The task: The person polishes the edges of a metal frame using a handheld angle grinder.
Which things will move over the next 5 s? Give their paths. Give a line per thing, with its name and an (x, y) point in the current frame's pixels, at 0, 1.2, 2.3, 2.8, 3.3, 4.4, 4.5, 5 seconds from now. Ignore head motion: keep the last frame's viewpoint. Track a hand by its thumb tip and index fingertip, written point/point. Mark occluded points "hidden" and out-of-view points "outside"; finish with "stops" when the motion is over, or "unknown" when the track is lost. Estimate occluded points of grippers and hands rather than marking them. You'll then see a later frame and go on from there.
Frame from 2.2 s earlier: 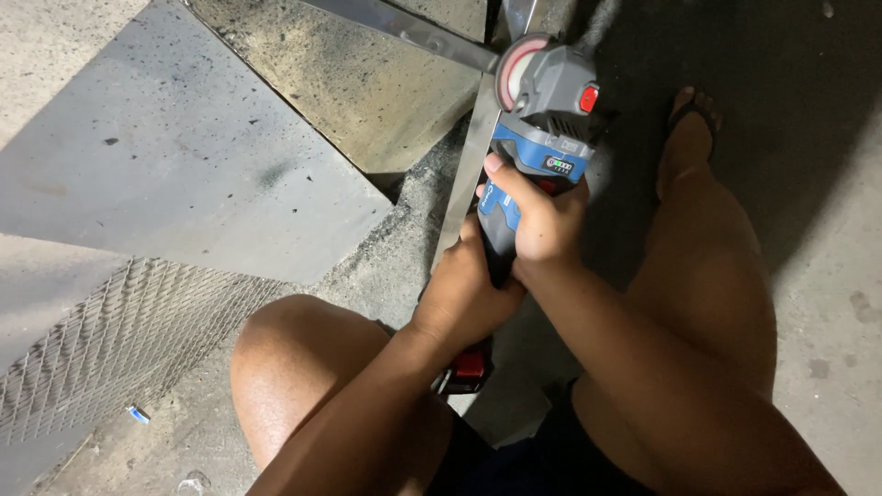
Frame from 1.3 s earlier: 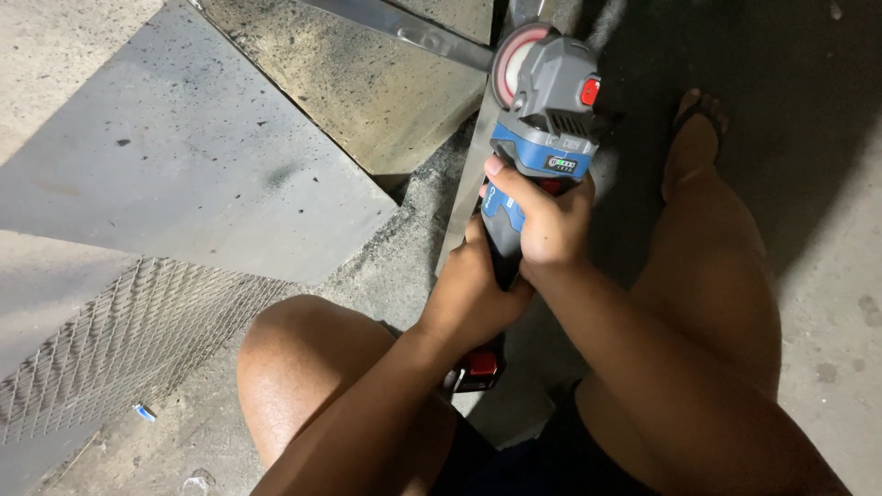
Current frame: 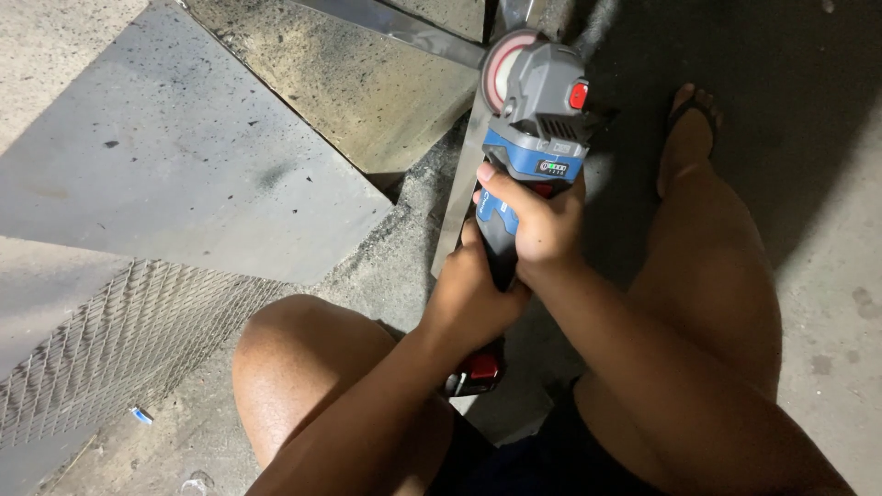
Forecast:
right hand: (480, 161)/(512, 152) (496, 165)/(516, 167) (473, 174)/(498, 168) (478, 175)/(503, 173) (487, 166)/(513, 168) (492, 165)/(513, 172) (499, 163)/(515, 171) (480, 159)/(504, 158)

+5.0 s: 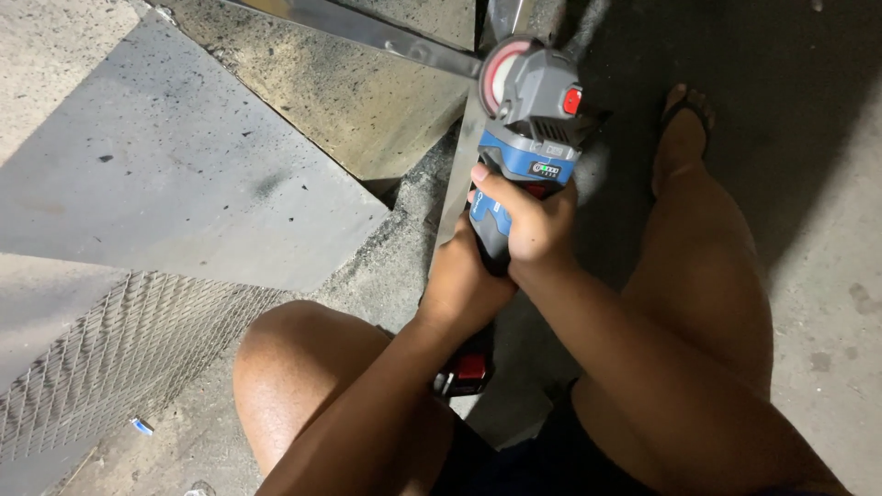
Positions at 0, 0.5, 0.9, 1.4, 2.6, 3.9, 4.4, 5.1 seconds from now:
right hand: (473, 159)/(497, 158) (464, 166)/(496, 158) (477, 159)/(501, 159) (481, 161)/(506, 160) (482, 154)/(503, 157) (478, 170)/(494, 174) (471, 177)/(491, 174) (463, 174)/(484, 174)

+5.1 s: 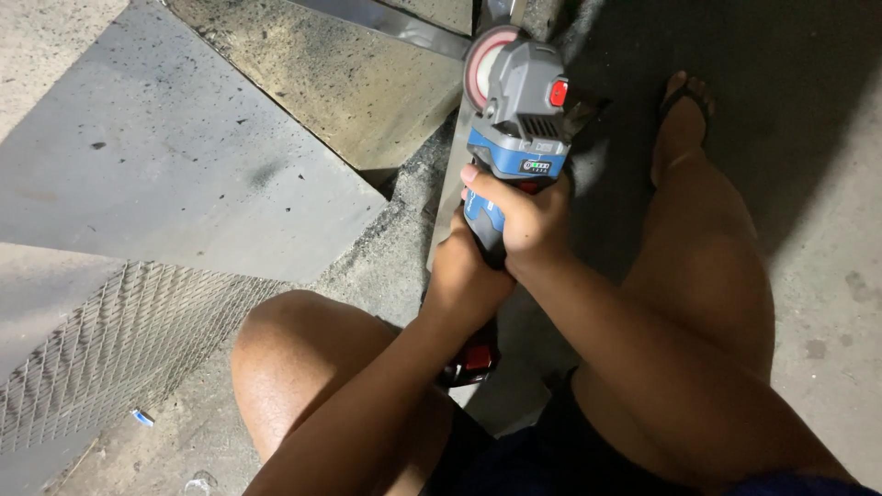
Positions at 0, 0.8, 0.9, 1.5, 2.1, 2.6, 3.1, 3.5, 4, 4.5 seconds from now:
blue and gray cordless angle grinder: (502, 165) (489, 163) (489, 164) (502, 167) (511, 165) (517, 159) stops
right hand: (465, 165)/(486, 166) (436, 171)/(470, 144) (431, 171)/(471, 145) (463, 168)/(488, 164) (477, 163)/(499, 162) (486, 152)/(502, 160) (488, 146)/(500, 158) (484, 157)/(504, 156) (482, 157)/(502, 158) (471, 156)/(496, 157)

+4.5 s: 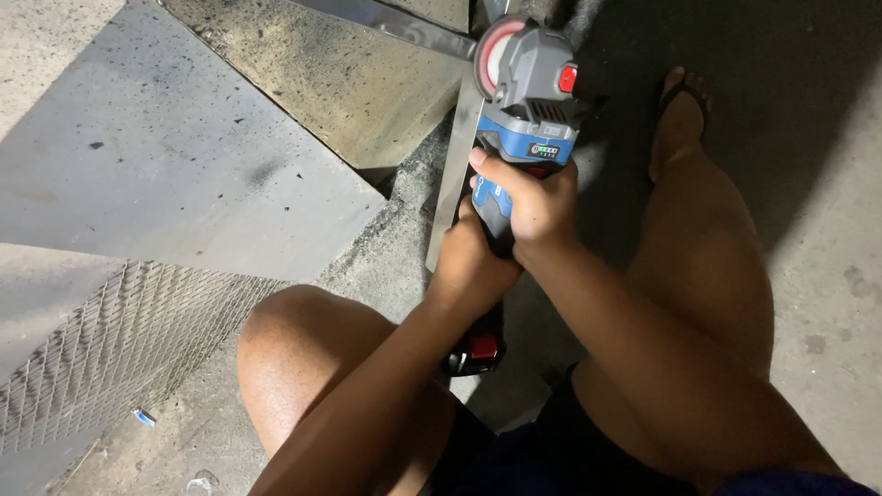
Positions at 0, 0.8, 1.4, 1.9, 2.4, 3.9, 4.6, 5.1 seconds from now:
blue and gray cordless angle grinder: (511, 150) (511, 154) (512, 157) (507, 160) (512, 157) (438, 140) (426, 145) (426, 138)
left hand: (529, 245)/(478, 205) (519, 247)/(478, 213) (517, 252)/(476, 215) (517, 246)/(474, 213) (515, 252)/(473, 216) (465, 257)/(409, 188) (478, 249)/(410, 191) (480, 245)/(410, 185)
right hand: (469, 150)/(495, 151) (474, 151)/(494, 151) (480, 158)/(496, 163) (468, 162)/(485, 163) (482, 147)/(497, 149) (394, 160)/(404, 113) (349, 164)/(384, 103) (351, 149)/(385, 101)

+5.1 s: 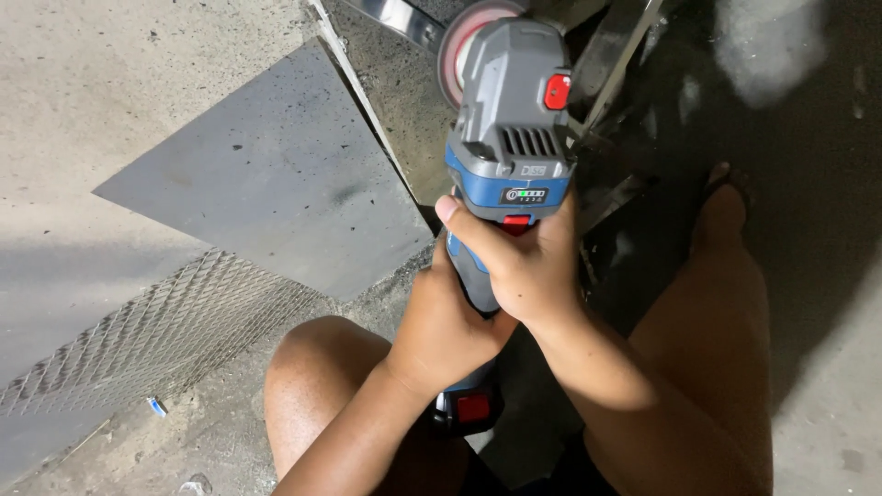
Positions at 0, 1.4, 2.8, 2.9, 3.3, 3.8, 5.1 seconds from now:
blue and gray cordless angle grinder: (496, 200) (514, 200) (529, 201) (528, 207) (531, 203) (557, 222) (531, 212)
left hand: (528, 299)/(469, 234) (538, 301)/(479, 240) (538, 315)/(491, 257) (538, 314)/(487, 253) (549, 325)/(501, 267) (560, 342)/(544, 284) (557, 315)/(527, 271)
right hand: (435, 202)/(471, 167) (457, 207)/(491, 181) (483, 203)/(495, 210) (470, 214)/(491, 212) (468, 220)/(483, 220) (513, 214)/(523, 215) (480, 226)/(501, 218)

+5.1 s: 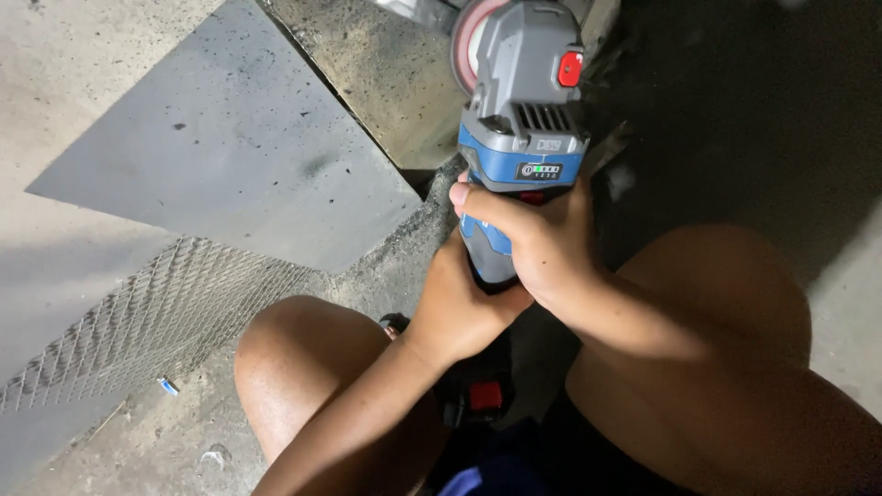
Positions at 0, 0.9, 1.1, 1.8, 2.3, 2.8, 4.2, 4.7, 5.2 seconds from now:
blue and gray cordless angle grinder: (509, 176) (507, 178) (507, 175) (519, 177) (510, 171) (505, 172) (496, 174) (514, 177) (484, 171)
left hand: (541, 289)/(509, 242) (544, 294)/(512, 246) (536, 289)/(507, 245) (537, 294)/(508, 243) (538, 288)/(505, 233) (537, 282)/(504, 236) (535, 281)/(499, 236) (543, 293)/(513, 247) (532, 281)/(494, 226)
right hand: (450, 196)/(473, 185) (440, 197)/(470, 176) (434, 202)/(466, 172) (458, 202)/(483, 173) (440, 198)/(468, 166) (433, 202)/(463, 164) (424, 205)/(453, 167) (446, 204)/(479, 170) (403, 199)/(441, 168)

